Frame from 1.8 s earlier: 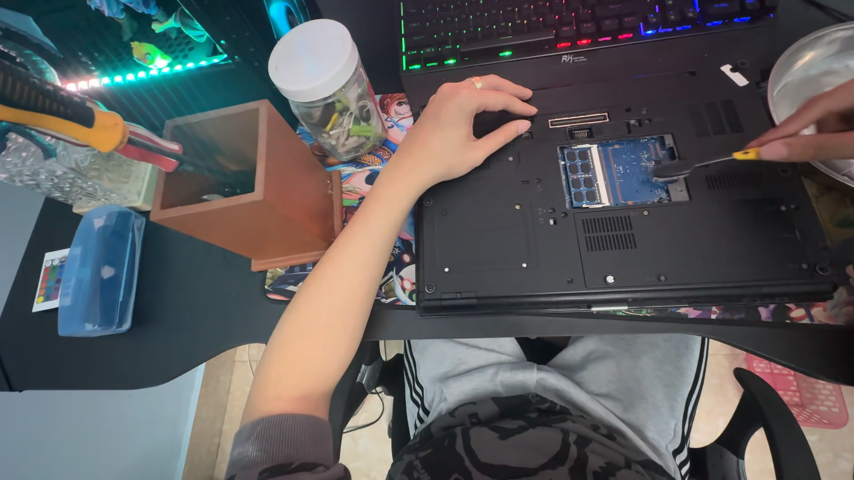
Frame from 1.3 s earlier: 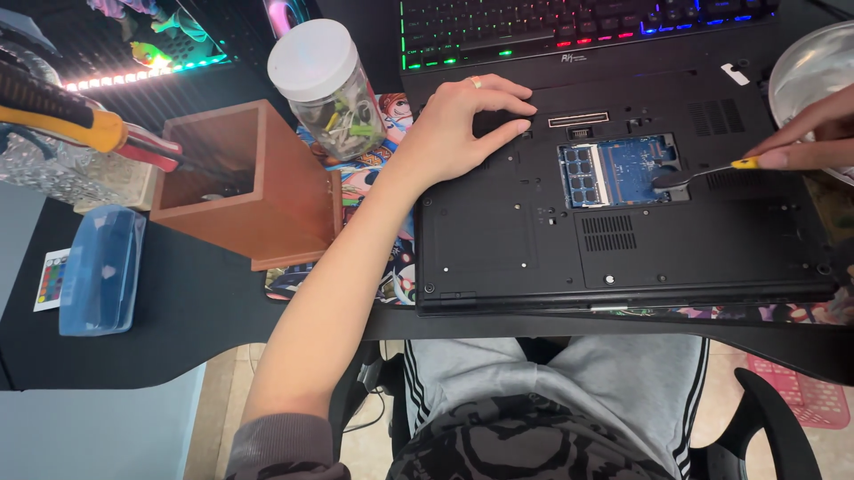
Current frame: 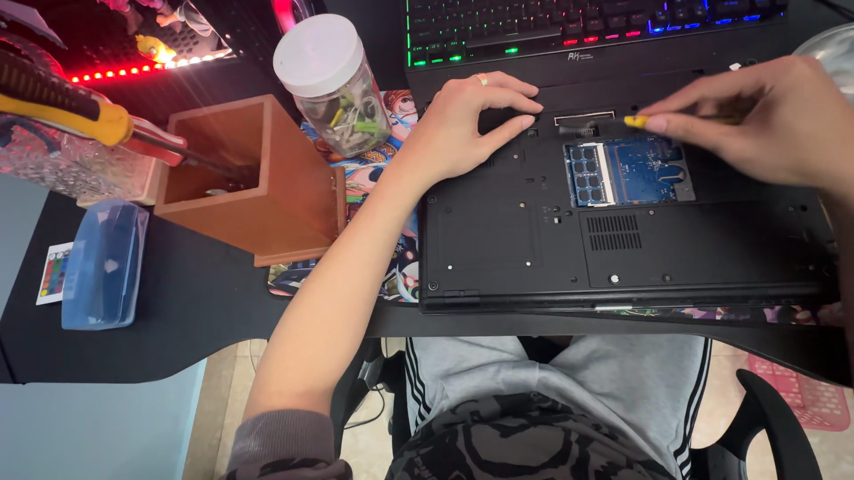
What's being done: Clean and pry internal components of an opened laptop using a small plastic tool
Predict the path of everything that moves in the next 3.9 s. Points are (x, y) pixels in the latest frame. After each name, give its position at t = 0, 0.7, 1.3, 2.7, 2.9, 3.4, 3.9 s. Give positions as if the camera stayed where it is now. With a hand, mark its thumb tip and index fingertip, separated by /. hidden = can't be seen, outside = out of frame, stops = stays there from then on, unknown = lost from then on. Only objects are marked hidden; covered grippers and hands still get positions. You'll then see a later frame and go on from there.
black and yellow toothbrush: (636, 121) (621, 122) (599, 125) (573, 122) (572, 111) (563, 121) (562, 113)
left hand: (529, 118)/(541, 114) (513, 107)/(531, 97) (504, 99)/(515, 91) (494, 95)/(503, 84) (492, 92)/(499, 91) stops
right hand: (648, 128)/(641, 119) (637, 126)/(629, 116) (614, 121)/(604, 114) (589, 122)/(581, 116) (584, 118)/(576, 111) (575, 120)/(568, 114) (576, 119)/(568, 113)

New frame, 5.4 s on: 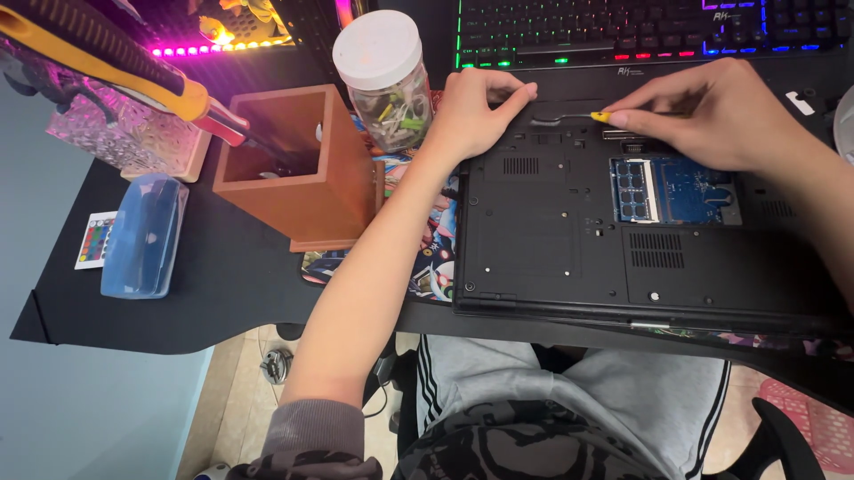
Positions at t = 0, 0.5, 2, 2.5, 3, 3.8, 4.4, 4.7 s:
black and yellow toothbrush: (602, 117) (602, 110) (587, 125) (591, 135) (586, 151) (563, 121) (555, 139) (553, 141)
left hand: (535, 87)/(536, 103) (529, 72)/(535, 102) (528, 75)/(535, 102) (528, 75)/(535, 102) (528, 75)/(535, 102) (491, 44)/(529, 96) (479, 38)/(527, 95) (480, 38)/(527, 95)
right hand: (615, 113)/(609, 109) (610, 119)/(605, 115) (600, 134)/(590, 129) (605, 136)/(594, 132) (604, 154)/(589, 147) (576, 123)/(572, 120) (572, 141)/(563, 135) (567, 141)/(557, 137)

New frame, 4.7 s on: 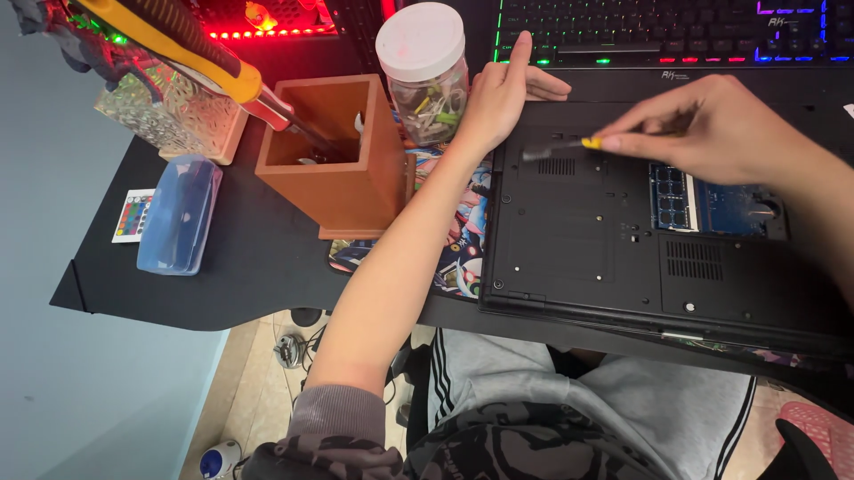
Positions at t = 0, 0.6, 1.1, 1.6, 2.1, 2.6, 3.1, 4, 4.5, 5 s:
black and yellow toothbrush: (592, 143) (576, 110) (577, 132) (588, 172) (586, 181) (591, 194) (626, 187) (663, 226) (679, 251) (698, 251)
left hand: (526, 34)/(567, 94) (512, 28)/(567, 95) (510, 25)/(568, 95) (563, 62)/(575, 98) stops
right hand: (608, 143)/(597, 139) (585, 115)/(586, 113) (585, 144)/(583, 140) (605, 168)/(592, 162) (602, 180)/(589, 170) (611, 200)/(595, 188) (646, 203)/(632, 189) (684, 231)/(664, 207) (704, 252)/(676, 232) (722, 263)/(695, 242)

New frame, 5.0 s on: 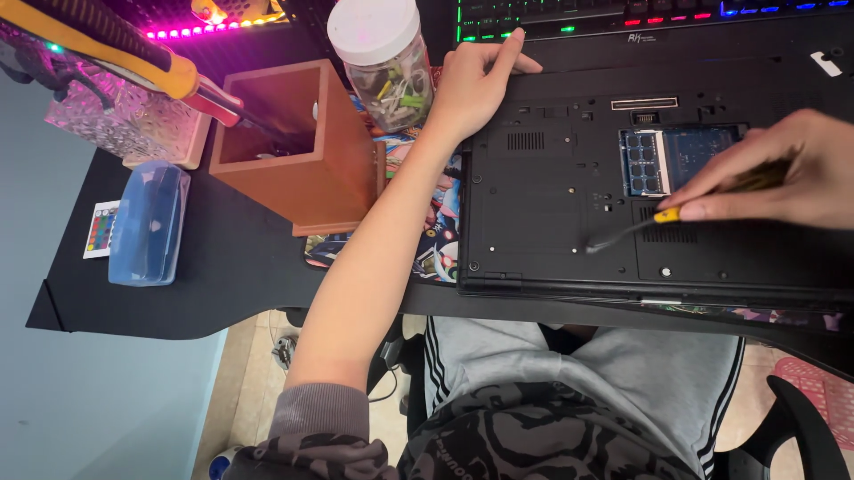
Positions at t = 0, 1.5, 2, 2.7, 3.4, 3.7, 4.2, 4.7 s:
black and yellow toothbrush: (669, 215) (714, 192) (651, 187) (673, 136) (667, 128) (668, 127) (665, 130) (638, 168)
right hand: (692, 225)/(665, 206) (725, 201)/(699, 188) (675, 204)/(652, 188) (690, 144)/(678, 133) (685, 136)/(675, 134) (686, 129)/(676, 134) (677, 144)/(666, 144) (654, 167)/(640, 162)

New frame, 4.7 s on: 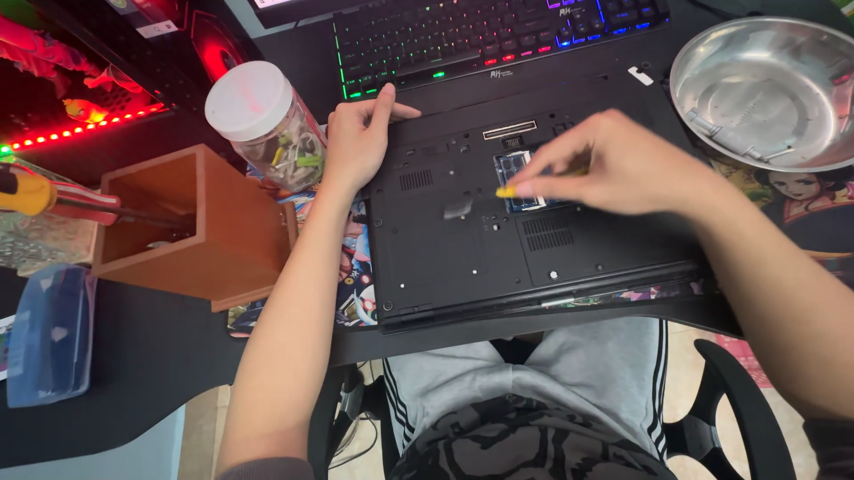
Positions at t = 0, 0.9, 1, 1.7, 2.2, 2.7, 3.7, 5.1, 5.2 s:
black and yellow toothbrush: (507, 192) (447, 239) (446, 234) (448, 221) (470, 203) (560, 107) (568, 109) (614, 94) (624, 95)
left hand: (390, 87)/(418, 115) (391, 89)/(417, 118) (391, 89)/(417, 117) (396, 91)/(419, 118) (428, 113)/(433, 122) (465, 145)/(473, 131) stops
right hand: (518, 190)/(509, 186) (458, 239)/(447, 234) (459, 242)/(447, 237) (462, 229)/(449, 222) (486, 209)/(468, 199) (567, 115)/(564, 113) (580, 108)/(577, 109) (626, 96)/(635, 98) (634, 95)/(646, 98)

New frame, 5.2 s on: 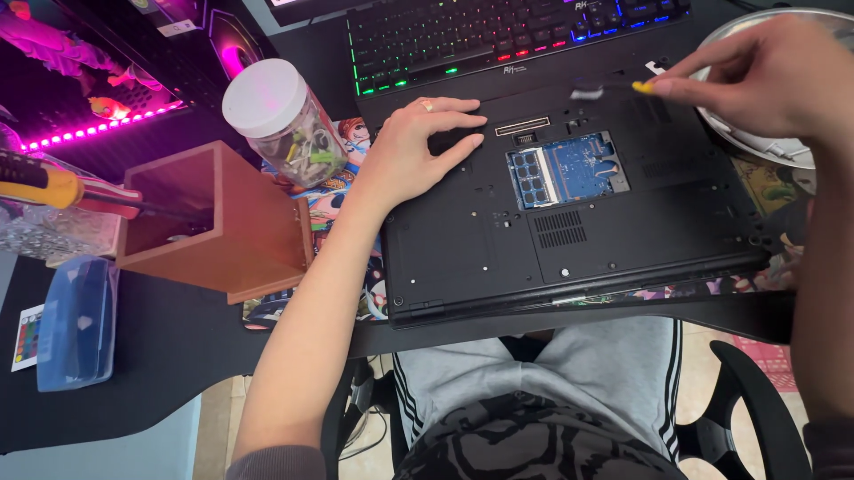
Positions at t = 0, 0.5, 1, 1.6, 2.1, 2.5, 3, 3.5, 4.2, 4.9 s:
black and yellow toothbrush: (643, 87) (669, 84) (693, 69) (712, 70) (730, 76) (726, 88) (720, 104) (698, 116) (674, 111) (707, 134)
right hand: (654, 87)/(666, 89) (679, 79)/(686, 80) (698, 64)/(708, 68) (720, 64)/(731, 68) (740, 69)/(749, 67) unknown

